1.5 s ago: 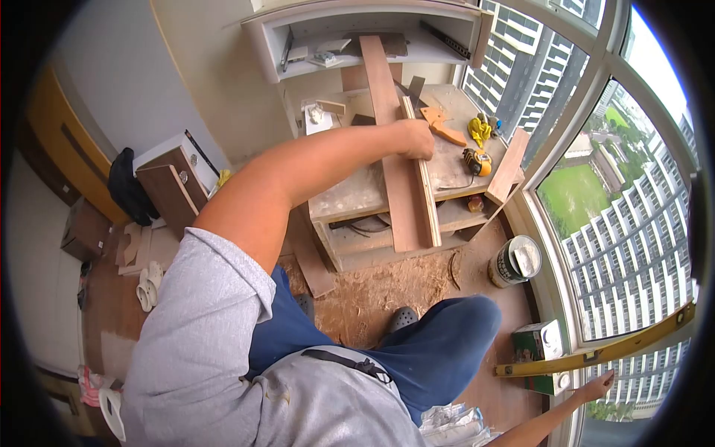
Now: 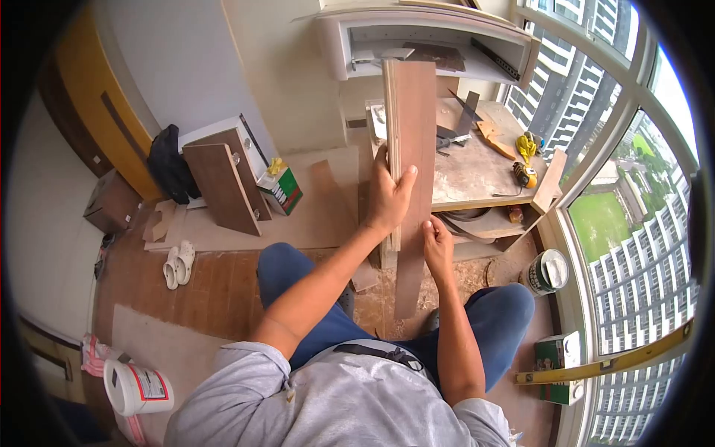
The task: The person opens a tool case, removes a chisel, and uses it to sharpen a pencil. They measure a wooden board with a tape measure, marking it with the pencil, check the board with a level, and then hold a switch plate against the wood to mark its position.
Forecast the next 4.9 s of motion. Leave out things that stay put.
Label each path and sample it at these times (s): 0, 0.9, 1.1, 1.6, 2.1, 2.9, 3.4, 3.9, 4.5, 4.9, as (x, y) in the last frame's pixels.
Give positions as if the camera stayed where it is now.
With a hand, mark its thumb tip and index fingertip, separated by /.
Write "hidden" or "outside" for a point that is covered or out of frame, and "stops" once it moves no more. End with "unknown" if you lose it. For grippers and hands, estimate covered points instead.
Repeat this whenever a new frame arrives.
long wooden board with plywood edge strip: (411, 173) (412, 207) (416, 203) (418, 194) (419, 186) (419, 167) (417, 200) (417, 211) (415, 207) (418, 204)
yellow pencil: hidden hidden (450, 274) (510, 167) (478, 160) stops
hand saw with orange handle: (487, 131) (487, 131) (487, 131) (487, 131) (488, 133) (523, 137) (513, 171) (466, 179) (497, 171) (493, 153)
left hand: (410, 161)/(400, 144) (419, 182)/(408, 173) (410, 162)/(396, 153) (402, 106)/(412, 114) (398, 107)/(407, 113) (394, 106)/(404, 113) (414, 94)/(411, 98) (420, 114)/(417, 122) stops
right hand: (426, 220)/(423, 215) (437, 237)/(437, 234) (462, 228)/(464, 223) (475, 148)/(468, 140) (494, 140)/(496, 130) (525, 138)/(521, 125) (513, 199)/(513, 183) (477, 206)/(481, 189) (504, 198)/(513, 180) (494, 167)/(498, 161)

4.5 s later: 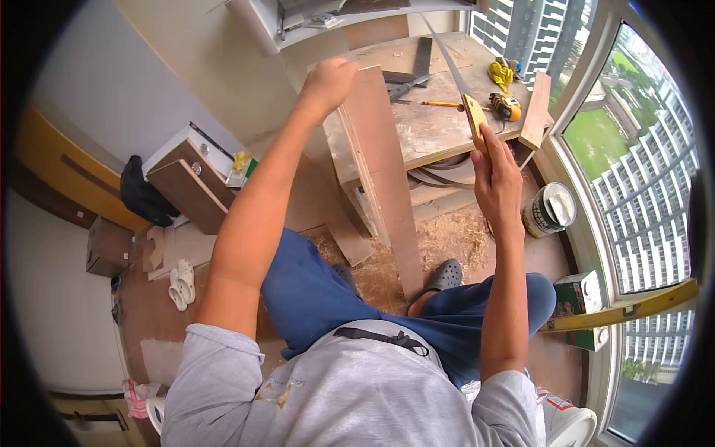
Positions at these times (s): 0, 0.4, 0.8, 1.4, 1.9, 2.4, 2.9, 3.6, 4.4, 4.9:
long wooden board with plywood edge strip: (380, 173) (382, 170) (382, 169) (382, 167) (376, 151) (376, 151) (376, 151) (376, 151) (379, 162) (377, 167)
hand saw with orange handle: (471, 110) (464, 88) (464, 91) (466, 95) (470, 113) stops
white switch plate with gray back: (323, 22) (323, 22) (323, 22) (323, 22) (325, 19) (346, 28) (401, 59) (347, 57) (343, 62) (340, 62)
left hand: (350, 64)/(350, 76) (351, 62)/(349, 73) (344, 60)/(341, 70) (325, 45)/(327, 58) (333, 34)/(325, 23) (318, 1)/outside (401, 125)/(401, 107) (332, 54)/(337, 61) (340, 98)/(334, 71) (340, 100)/(335, 72)
right hand: (480, 146)/(489, 120) (465, 106)/(468, 98) (457, 98)/(462, 97) (459, 98)/(472, 96) (484, 138)/(483, 136) (473, 111)/(468, 108) (428, 72)/(425, 69) (360, 33)/(363, 32) (352, 45)/(362, 47) (354, 48)/(362, 48)

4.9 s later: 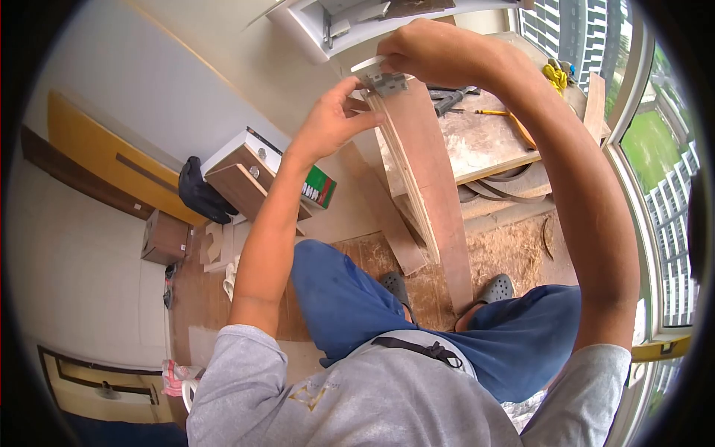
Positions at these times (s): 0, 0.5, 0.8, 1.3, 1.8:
white switch plate with gray back: (380, 76) (459, 225) (480, 284) (455, 266) (452, 262)
left hand: (383, 116)/(377, 86) (375, 170)/(367, 148) (437, 286)/(442, 284) (438, 259)/(444, 259) (435, 258)/(439, 258)
right hand: (390, 61)/(399, 60) (552, 109)/(539, 103) (492, 296)/(488, 290) (451, 283)/(449, 281) (459, 270)/(452, 272)

